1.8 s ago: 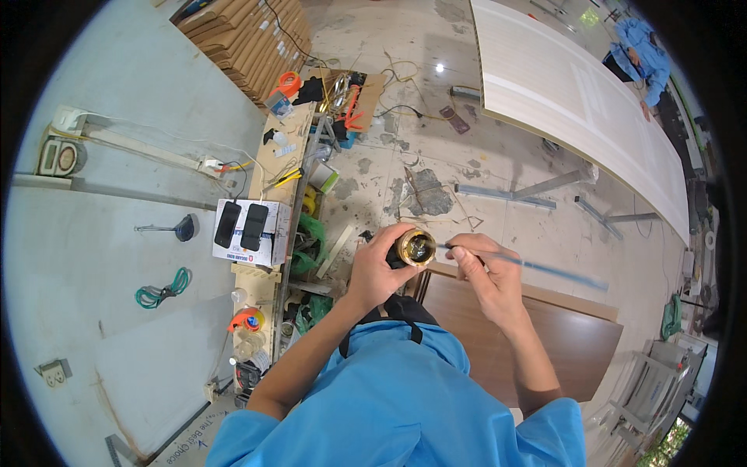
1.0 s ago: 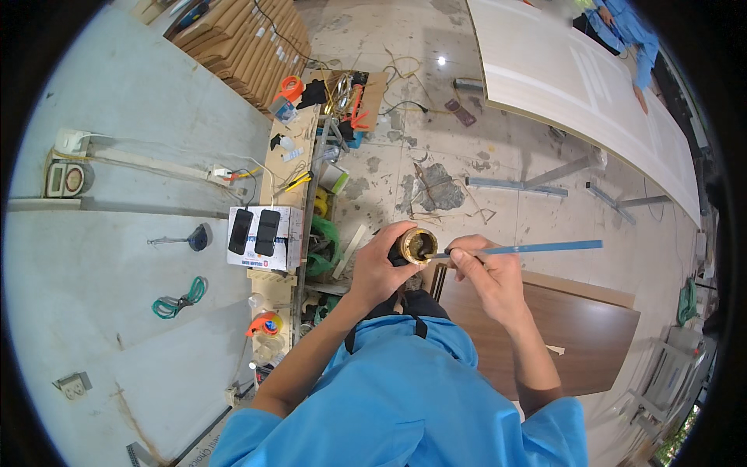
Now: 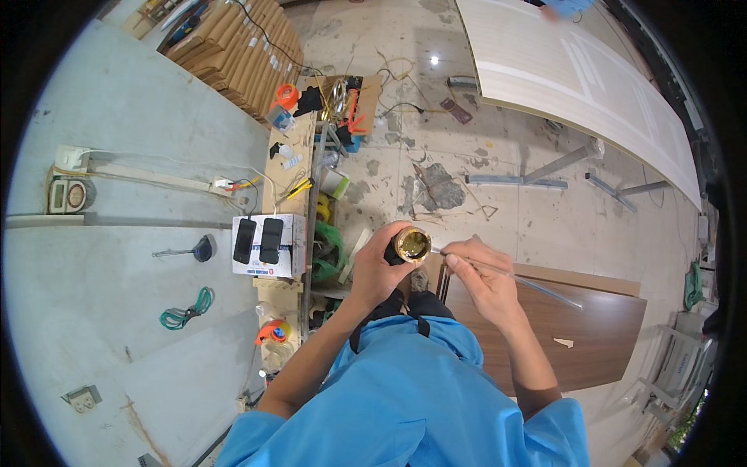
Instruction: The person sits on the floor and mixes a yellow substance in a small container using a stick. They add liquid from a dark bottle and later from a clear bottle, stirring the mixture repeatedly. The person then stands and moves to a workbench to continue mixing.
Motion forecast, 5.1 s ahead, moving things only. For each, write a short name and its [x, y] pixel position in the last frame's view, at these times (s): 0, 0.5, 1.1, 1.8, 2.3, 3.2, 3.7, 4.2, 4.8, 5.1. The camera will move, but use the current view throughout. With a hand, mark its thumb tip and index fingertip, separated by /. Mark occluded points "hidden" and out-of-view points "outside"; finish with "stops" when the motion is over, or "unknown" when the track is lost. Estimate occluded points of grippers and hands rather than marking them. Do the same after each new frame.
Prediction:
small dark jar of yellow mixture: [410, 245] [415, 246] [407, 240] [403, 245] [396, 235] [430, 177] [444, 119] [424, 50] [394, 12] [389, 5]
long flat blue-and-white stirring stick: [514, 278] [508, 256] [519, 260] [517, 277] [471, 246] [486, 141] [512, 99] [490, 40] [441, 4] outside
small dark-handled screwdriver: [447, 250] [444, 255] [456, 243] hidden hidden hidden hidden [460, 37] [437, 22] [427, 20]
left hand: [419, 263]/[407, 226] [422, 263]/[413, 227] [415, 256]/[406, 219] [414, 260]/[404, 225] [407, 254]/[397, 222] [442, 192]/[433, 162] [459, 134]/[450, 108] [432, 60]/[428, 43] [405, 20]/[396, 10] [401, 12]/outside
right hand: [454, 256]/[445, 256] [451, 255]/[449, 259] [478, 247]/[465, 241] [456, 248]/[446, 250] [437, 238]/[431, 238] [470, 147]/[465, 148] [481, 105]/[484, 104] [465, 48]/[463, 46] [467, 33]/[442, 23] [449, 17]/[430, 22]

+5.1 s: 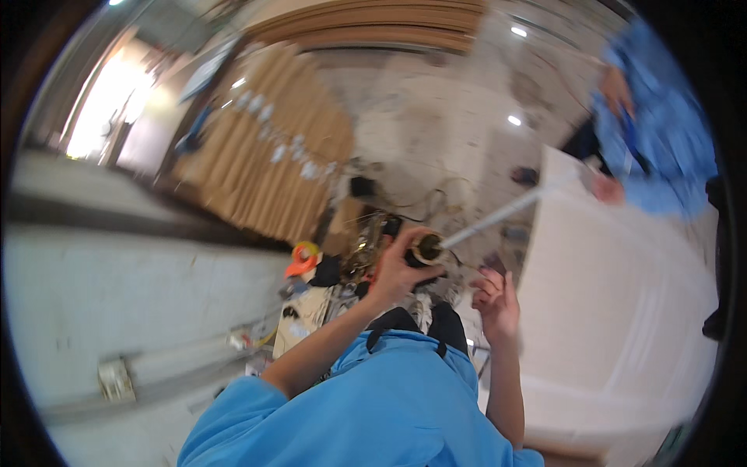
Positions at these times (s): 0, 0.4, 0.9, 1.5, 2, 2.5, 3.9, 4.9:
small dark jar of yellow mixture: [425, 249] [381, 242] [362, 240] [398, 204] [423, 194] [444, 176] [436, 215] [318, 375]
long flat blue-and-white stirring stick: [508, 210] [425, 162] [374, 157] [436, 122] [467, 123] [478, 95] [475, 147] [322, 373]
small dark-handled screwdriver: [476, 269] [460, 261] [439, 252] [414, 241] [433, 239] [452, 219] hidden [306, 386]
left hand: [437, 272]/[430, 234] [402, 253]/[380, 225] [380, 251]/[361, 224] [416, 216]/[402, 192] [442, 208]/[427, 181] [460, 190]/[448, 168] [452, 235]/[440, 205] [334, 382]/[309, 368]
right hand: [508, 274]/[479, 270] [392, 275]/[389, 271] [371, 265]/[367, 267] [397, 243]/[397, 240] [422, 241]/[419, 248] [452, 233]/[448, 235] [497, 339]/[524, 337] [308, 386]/[305, 383]

